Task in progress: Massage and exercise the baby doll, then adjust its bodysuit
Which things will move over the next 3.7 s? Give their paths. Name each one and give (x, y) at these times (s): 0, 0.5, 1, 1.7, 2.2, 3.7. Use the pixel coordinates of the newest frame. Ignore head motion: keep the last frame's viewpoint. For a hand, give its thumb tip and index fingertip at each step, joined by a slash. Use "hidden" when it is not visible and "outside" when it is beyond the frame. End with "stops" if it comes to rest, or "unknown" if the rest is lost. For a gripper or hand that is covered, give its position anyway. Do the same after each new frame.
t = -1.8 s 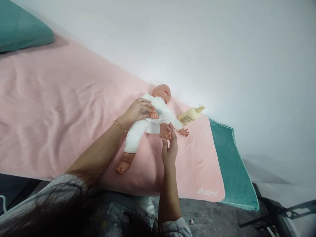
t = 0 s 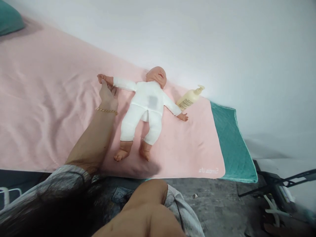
left hand: (98, 71)/(112, 77) (104, 76)/(114, 82) (109, 70)/(114, 74) (134, 80)/(131, 72) (149, 99)/(150, 96) unknown

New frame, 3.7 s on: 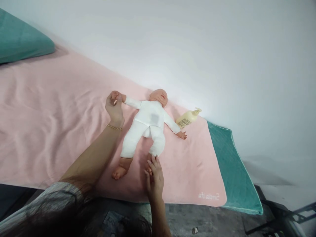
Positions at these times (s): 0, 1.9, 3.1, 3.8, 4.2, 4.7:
right hand: (149, 170)/(148, 160) (150, 173)/(147, 164) (156, 159)/(154, 151) (142, 174)/(137, 168) (158, 156)/(158, 146) (159, 144)/(158, 134)

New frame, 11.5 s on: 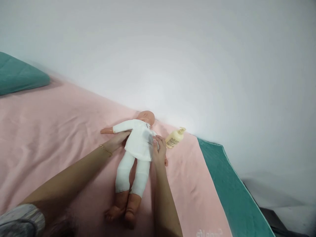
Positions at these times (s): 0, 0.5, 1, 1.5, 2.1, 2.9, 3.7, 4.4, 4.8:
right hand: (156, 140)/(152, 136) (157, 146)/(151, 147) (147, 154)/(142, 157) (148, 152)/(143, 153) (147, 151)/(142, 153) (150, 149)/(144, 148) (153, 143)/(148, 142) (149, 132)/(145, 137) (150, 134)/(146, 132)

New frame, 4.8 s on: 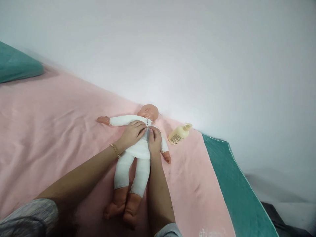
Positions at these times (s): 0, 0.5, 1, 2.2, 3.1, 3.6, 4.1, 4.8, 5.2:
left hand: (146, 129)/(148, 129) (147, 129)/(147, 130) (147, 129)/(147, 128) (140, 158)/(141, 154) (143, 142)/(142, 145) (142, 141)/(143, 142) (142, 138)/(141, 140) (148, 130)/(144, 136) (147, 129)/(146, 129)
right hand: (152, 130)/(149, 128) (150, 129)/(146, 129) (149, 129)/(146, 126) (148, 149)/(144, 155) (150, 142)/(145, 147) (153, 139)/(148, 144) (153, 138)/(147, 143) (155, 131)/(152, 138) (152, 128)/(147, 130)

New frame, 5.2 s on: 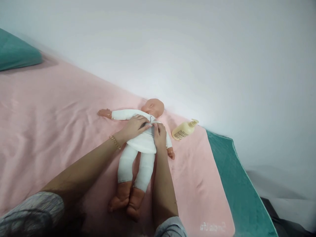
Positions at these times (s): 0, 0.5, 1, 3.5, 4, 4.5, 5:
left hand: (151, 125)/(150, 124) (151, 126)/(150, 125) (150, 126)/(148, 125) (139, 154)/(143, 149) (139, 150)/(143, 144) (143, 141)/(143, 140) unknown
right hand: (156, 124)/(151, 125) (157, 123)/(151, 125) (153, 123)/(149, 125) (148, 144)/(148, 150) (149, 141)/(144, 145) (152, 138)/(147, 141) (156, 133)/(151, 136)

